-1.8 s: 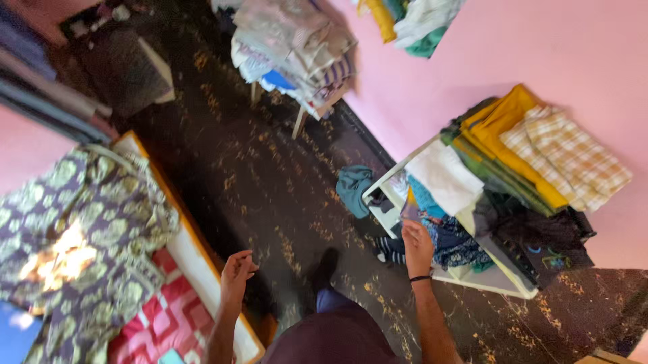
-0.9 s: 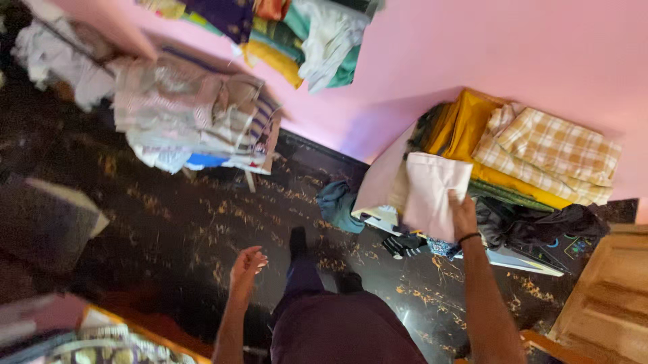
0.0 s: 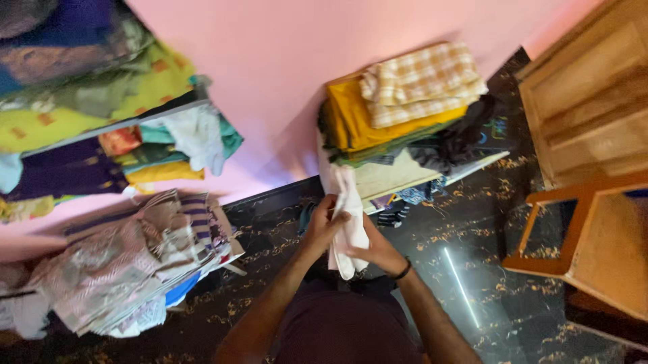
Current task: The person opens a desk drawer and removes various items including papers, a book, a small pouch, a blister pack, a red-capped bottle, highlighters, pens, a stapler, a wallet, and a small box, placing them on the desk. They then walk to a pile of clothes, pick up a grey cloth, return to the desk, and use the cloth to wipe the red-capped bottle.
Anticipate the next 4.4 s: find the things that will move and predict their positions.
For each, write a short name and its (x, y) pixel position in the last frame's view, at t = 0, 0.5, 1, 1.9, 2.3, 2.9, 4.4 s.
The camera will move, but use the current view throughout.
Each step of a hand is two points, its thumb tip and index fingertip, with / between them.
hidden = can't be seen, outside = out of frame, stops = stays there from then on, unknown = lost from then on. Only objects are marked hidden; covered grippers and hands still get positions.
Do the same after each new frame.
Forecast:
folded white cloth: (347, 220) (334, 179) (301, 121) (388, 184) stops
dark teal cloth: (306, 216) (306, 216) (306, 216) (306, 216) (313, 218) (287, 208) (603, 356)
left hand: (348, 211)/(345, 203) (296, 186)/(314, 184) (249, 193)/(269, 190) (271, 236)/(278, 230) (301, 249)/(304, 244) (296, 261)/(291, 252) (486, 274)/(484, 277)
right hand: (349, 247)/(352, 205) (354, 218)/(349, 197) (324, 164)/(306, 140) (328, 248)/(329, 230) (338, 234)/(345, 225) (316, 252)/(324, 245) (520, 318)/(527, 304)

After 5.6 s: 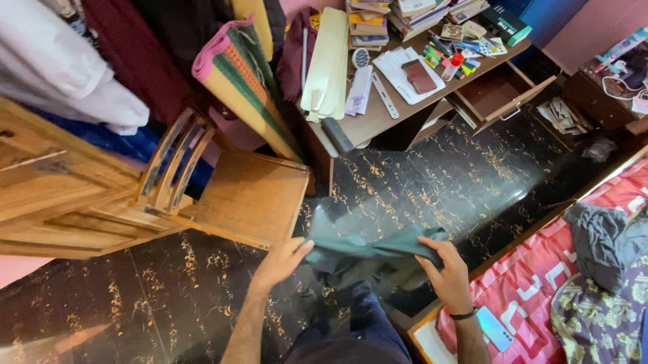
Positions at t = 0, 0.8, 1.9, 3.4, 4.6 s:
dark teal cloth: (370, 258) (428, 146) (522, 106) (642, 249) hidden
grey cloth: (611, 243) (611, 243) (611, 243) (575, 210) (513, 123)
left hand: (310, 245)/(300, 254) (398, 143)/(388, 130) (526, 82)/(528, 79) (562, 126)/(558, 119) (594, 67)/(591, 76)
right hand: (417, 259)/(422, 239) (469, 151)/(459, 149) (546, 81)/(561, 72) (642, 195)/(635, 213) (641, 54)/outside

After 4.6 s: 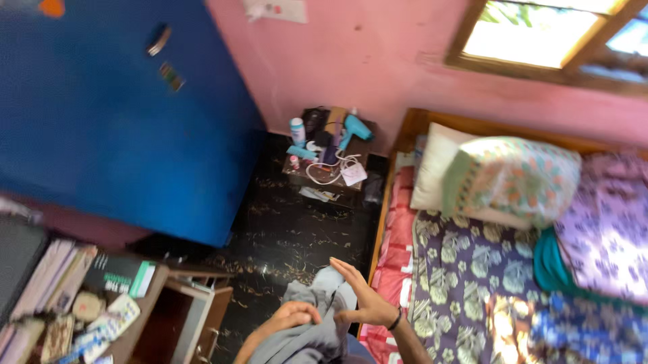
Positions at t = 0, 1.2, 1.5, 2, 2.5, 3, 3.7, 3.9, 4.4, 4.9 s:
grey cloth: (309, 324) outside outside outside outside outside outside outside outside outside
left hand: (310, 321)/(318, 323) outside outside outside outside outside outside outside outside outside
right hand: (337, 321)/(334, 262) outside outside outside outside outside outside outside outside outside

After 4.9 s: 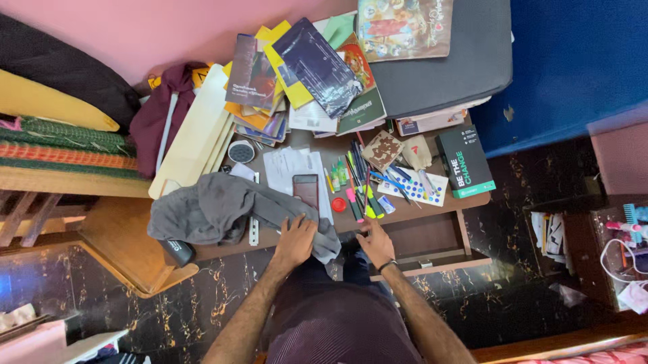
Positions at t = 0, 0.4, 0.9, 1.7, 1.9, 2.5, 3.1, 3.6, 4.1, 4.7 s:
grey cloth: (238, 210) (251, 215) (258, 216) (262, 220) (258, 220) (250, 222) (239, 220) (237, 219) (237, 216) (251, 233)
flat metal ruler: (254, 227) (254, 227) (254, 227) (254, 227) (254, 227) (275, 246) (264, 185) (257, 179) stops
left hand: (310, 242)/(314, 225) (335, 245)/(332, 229) (333, 251)/(336, 238) (335, 260)/(326, 254) (333, 262)/(323, 255) (283, 251)/(264, 253) (274, 243)/(274, 250) (276, 231)/(272, 227) (257, 226)/(265, 221) (258, 247)/(249, 235)
right hand: (358, 237)/(365, 218) (398, 250)/(398, 240) (401, 248)/(400, 233) (369, 265)/(366, 239) (369, 269)/(362, 241) (347, 266)/(342, 247) (309, 279)/(304, 266) (312, 280)/(310, 267) (331, 279)/(338, 269) (350, 270)/(351, 267)

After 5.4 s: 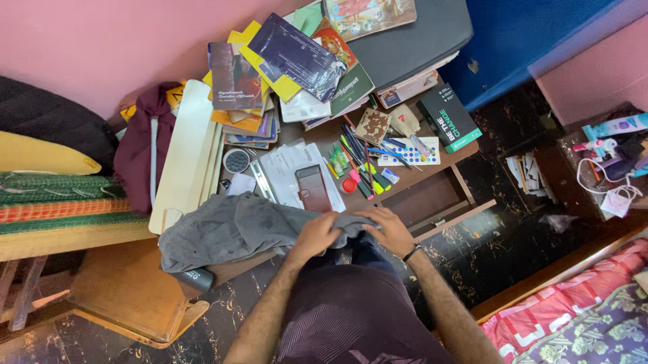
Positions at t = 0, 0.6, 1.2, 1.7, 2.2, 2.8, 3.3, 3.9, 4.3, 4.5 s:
grey cloth: (258, 227) (246, 226) (258, 224) (269, 216) (241, 226) (224, 238) (217, 244) (232, 233) stops
white bottle with red cap: (348, 186) (348, 186) (354, 188) (365, 187) (304, 213) (288, 202) (294, 228) (294, 228) (290, 235) (282, 226)
left hand: (340, 229)/(341, 212) (299, 214)/(298, 213) (327, 223)/(325, 220) (356, 208)/(320, 179) (293, 202)/(315, 195) (261, 216)/(299, 196) (287, 222)/(293, 205) (287, 221)/(287, 202) (297, 232)/(289, 211) (291, 227)/(281, 201)
right hand: (364, 229)/(359, 214) (357, 204)/(357, 172) (362, 184)/(361, 166) (370, 172)/(357, 156) (306, 227)/(296, 200) (275, 211)/(277, 181) (317, 167)/(313, 163) (333, 179)/(321, 172) (349, 173)/(333, 169) (352, 182)/(336, 176)

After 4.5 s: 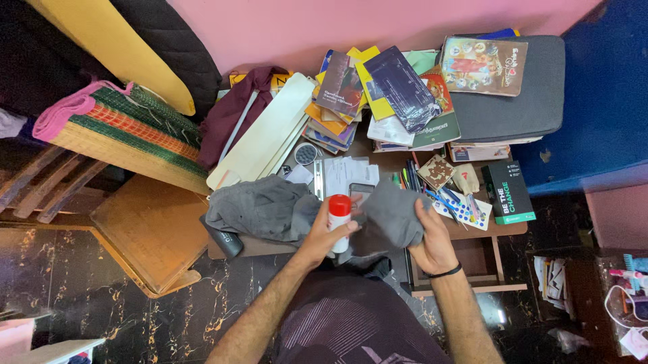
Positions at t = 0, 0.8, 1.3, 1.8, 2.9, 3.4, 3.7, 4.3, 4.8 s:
grey cloth: (296, 212) (304, 216) (308, 218) (293, 212) (294, 213) stops
white bottle with red cap: (339, 222) (390, 232) (398, 218) (379, 236) (377, 234) (379, 219) (384, 214) (369, 233) (356, 226)
left hand: (355, 225)/(350, 199) (404, 251)/(402, 216) (407, 231)/(399, 193) (386, 238)/(386, 208) (380, 231)/(387, 202) (375, 236)/(371, 204) (378, 235)/(375, 203) (374, 248)/(365, 221) (371, 233)/(361, 212)
right hand: (423, 205)/(407, 195) (399, 217)/(374, 204) (406, 229)/(393, 202) (381, 235)/(362, 238) (383, 228)/(365, 232) (386, 224)/(376, 209) (400, 207)/(387, 189) (396, 213)/(385, 211) (371, 233)/(376, 221)

